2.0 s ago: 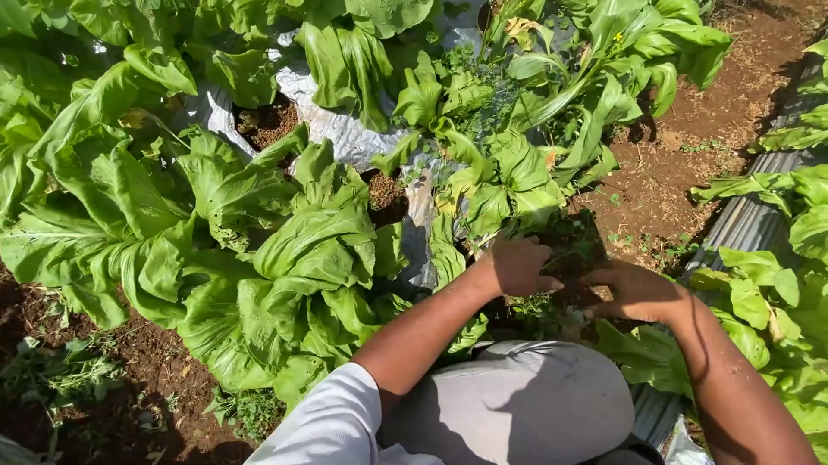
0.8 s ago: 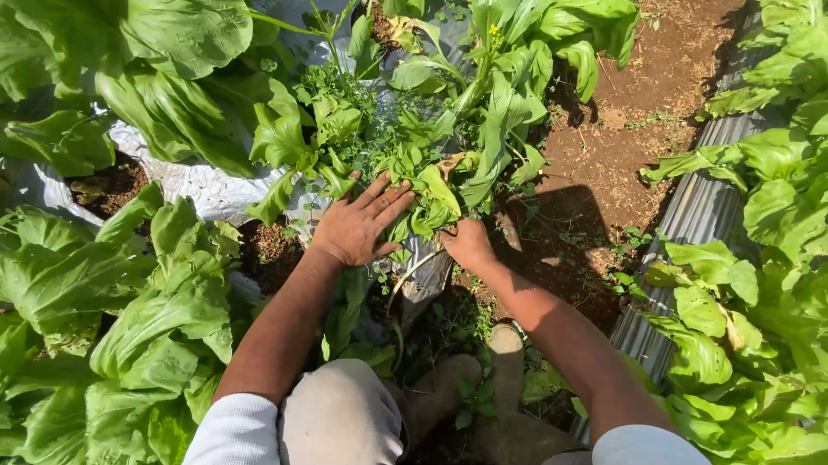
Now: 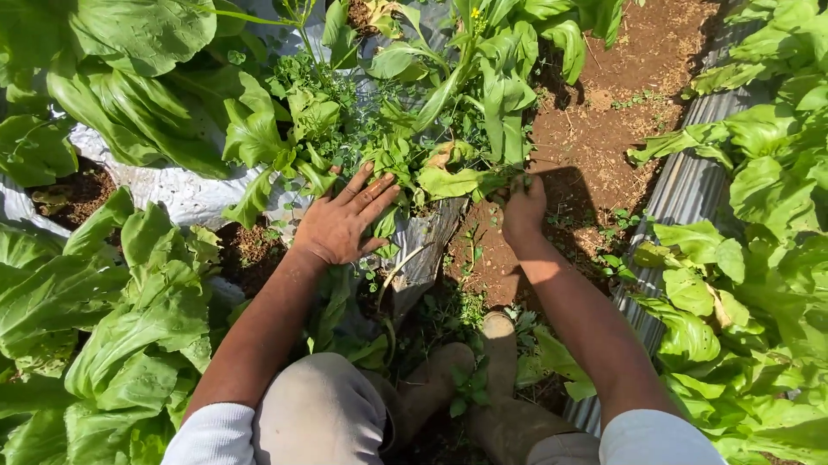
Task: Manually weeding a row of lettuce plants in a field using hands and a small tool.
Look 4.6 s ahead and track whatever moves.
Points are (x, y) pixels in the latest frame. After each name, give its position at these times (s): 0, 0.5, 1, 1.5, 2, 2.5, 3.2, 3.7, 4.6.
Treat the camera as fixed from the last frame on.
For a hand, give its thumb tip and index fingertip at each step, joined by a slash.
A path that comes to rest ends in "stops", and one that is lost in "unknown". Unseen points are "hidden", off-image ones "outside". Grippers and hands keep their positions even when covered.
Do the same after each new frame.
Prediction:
small wilted lettuce plant: (420, 171) (420, 181) (419, 178) (427, 192) (422, 191) (424, 158) (422, 178) (448, 199) (435, 185)
left hand: (385, 242)/(398, 188) (387, 244)/(400, 191) (384, 245)/(398, 190) (382, 243)/(395, 191) (395, 251)/(398, 192) (383, 234)/(374, 177) (367, 221)/(378, 186) (357, 216)/(379, 182) (377, 215)/(382, 185)
right hand: (520, 180)/(514, 180) (449, 189)/(457, 182) (424, 205)/(433, 199) (486, 253)/(499, 253) (491, 264)/(475, 260) (429, 196)/(422, 159) (379, 268)/(375, 276) (427, 191)/(425, 168) (455, 276)/(464, 286)

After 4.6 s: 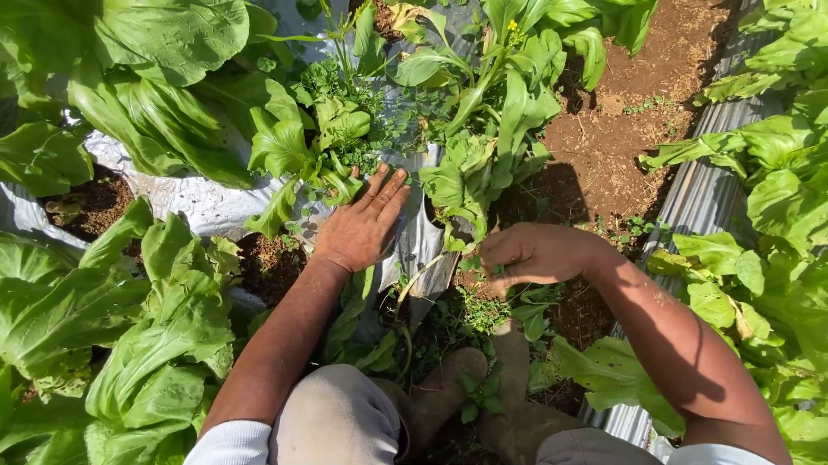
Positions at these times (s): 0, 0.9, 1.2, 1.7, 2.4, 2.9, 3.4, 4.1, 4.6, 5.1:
small wilted lettuce plant: (461, 183) (461, 183) (461, 190) (464, 179) (470, 222) (456, 216) (456, 213) (449, 221) (440, 217) (436, 221)
left hand: (399, 220)/(405, 189) (424, 236)/(425, 210) (433, 230)/(420, 221) (441, 314)/(444, 317) (446, 289)/(433, 272) (441, 289)/(442, 263) (419, 264)/(421, 238) (402, 261)/(418, 235) (399, 259)/(417, 233) (376, 249)/(420, 210)
right hand: (487, 285)/(496, 294) (446, 263)/(424, 251) (448, 244)/(443, 235) (458, 200)/(453, 184) (496, 289)/(483, 288) (496, 199)/(470, 165) (566, 223)/(566, 218) (474, 194)/(481, 172) (455, 188)/(457, 182) (493, 271)/(504, 263)

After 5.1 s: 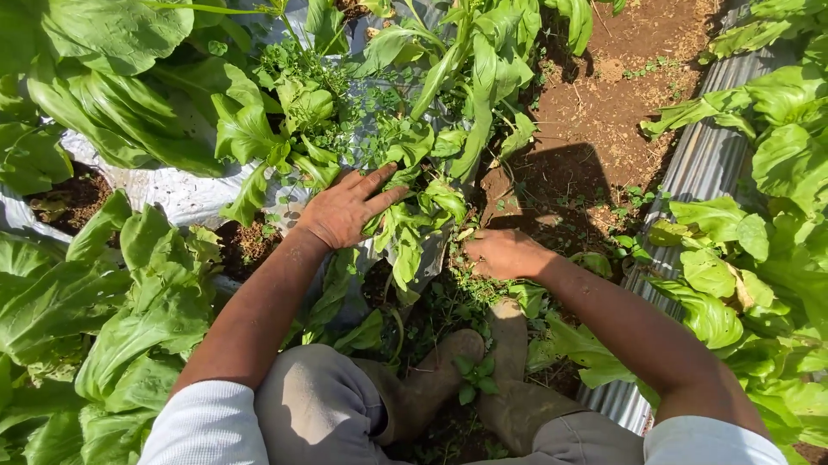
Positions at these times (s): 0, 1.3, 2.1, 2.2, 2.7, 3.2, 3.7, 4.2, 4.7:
small wilted lettuce plant: (417, 200) (408, 186) (391, 209) stops
young lettuce plant: (274, 132) (274, 132) (268, 103) (274, 113) (248, 112) (254, 104) (266, 103) (254, 99) (257, 115)
bunch of fine-leaved weeds: (310, 78) (310, 78) (310, 78) (310, 78) (302, 89) (316, 98) (325, 88) (309, 124) (329, 49)
left hand: (364, 233)/(404, 190) (386, 202)/(403, 171) (305, 174)/(291, 137) (306, 184)/(289, 141) (301, 184)/(280, 138) (286, 161)/(257, 116) (291, 160)/(266, 122) (296, 166)/(270, 127) (289, 164)/(263, 133)
right hand: (482, 250)/(493, 242) (409, 231)/(416, 235) (346, 253)/(333, 246) (361, 200)/(361, 193) (331, 157)/(321, 126) (355, 134)/(345, 120) (343, 120)/(359, 79) (322, 109)/(323, 120) (341, 82)/(356, 77)

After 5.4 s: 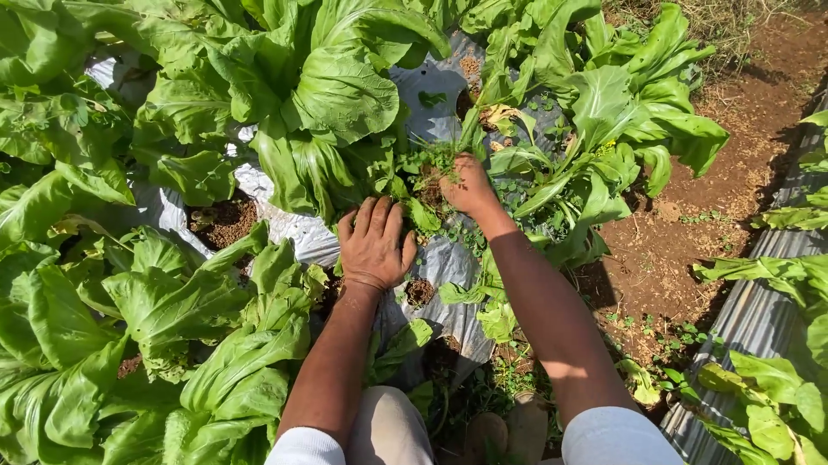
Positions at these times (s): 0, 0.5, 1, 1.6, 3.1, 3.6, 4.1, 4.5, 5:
bunch of fine-leaved weeds: (437, 160) (393, 167) (462, 130) (422, 211) (503, 159) (443, 183) (419, 205) (420, 181) (428, 226)
left hand: (412, 232)/(400, 206) (413, 234)/(398, 213) (412, 233)/(397, 212) (409, 231)/(404, 218) (411, 236)/(407, 197) (411, 235)/(409, 210) (409, 230)/(398, 188) (411, 234)/(399, 195) (404, 230)/(399, 210)
right hand: (446, 187)/(448, 178) (407, 186)/(409, 149) (447, 153)/(454, 152) (447, 228)/(444, 205) (490, 182)/(505, 176) (472, 202)/(469, 179) (454, 207)/(436, 173) (453, 202)/(445, 193) (454, 235)/(444, 201)

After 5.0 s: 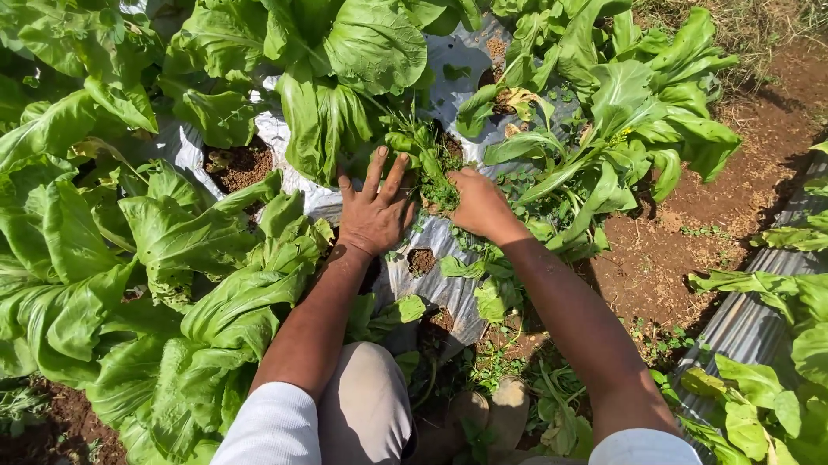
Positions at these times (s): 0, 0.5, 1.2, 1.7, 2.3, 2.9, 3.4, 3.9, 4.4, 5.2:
bunch of fine-leaved weeds: (440, 187) (421, 197) (425, 216) (418, 191) (580, 144) (554, 390) stops
small weed sprig: hidden hidden hidden hidden hidden hidden hidden (434, 189) (469, 166) (466, 185)
left hand: (414, 198)/(411, 179) (402, 197)/(409, 181) (389, 205)/(404, 169) (386, 203)/(399, 176) (417, 205)/(408, 189) (422, 208)/(413, 188) (417, 210)/(408, 189) (413, 214)/(405, 181) stops
right hand: (460, 211)/(455, 177) (445, 188)/(438, 184) (457, 214)/(414, 194) (445, 200)/(419, 177) (563, 180)/(573, 170) (544, 269)/(550, 263) (479, 236)/(480, 238) (426, 202)/(437, 191) (474, 175)/(465, 165) (482, 181)/(478, 164)

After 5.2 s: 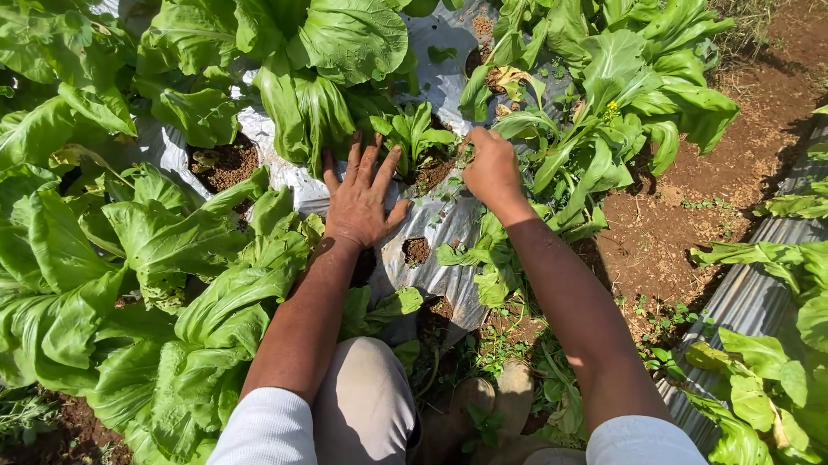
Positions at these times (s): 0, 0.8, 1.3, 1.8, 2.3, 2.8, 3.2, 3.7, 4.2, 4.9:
small weed sprig: (458, 165) (381, 286) (270, 332) (296, 347) (317, 360) (290, 324) hidden hidden hidden hidden
large leafy lettuce plant: (213, 338) (237, 410) (178, 431) (187, 428) (190, 426) (197, 422) (157, 452) outside outside outside
left hand: (403, 201)/(397, 150) (328, 366)/(315, 295) (250, 408)/(213, 355) (242, 412)/(214, 356) (239, 408)/(207, 351) (248, 397)/(198, 339) (256, 399)/(198, 354) (244, 416)/(220, 397) (248, 417)/(225, 389) (265, 414)/(239, 387)
right hand: (475, 160)/(469, 143) (407, 281)/(373, 267) (282, 307)/(265, 313) (261, 330)/(242, 330) (322, 328)/(334, 334) (282, 302)/(303, 311) (228, 287)/(240, 280) (283, 323)/(294, 318) (275, 308)/(298, 289) (234, 328)/(252, 309)

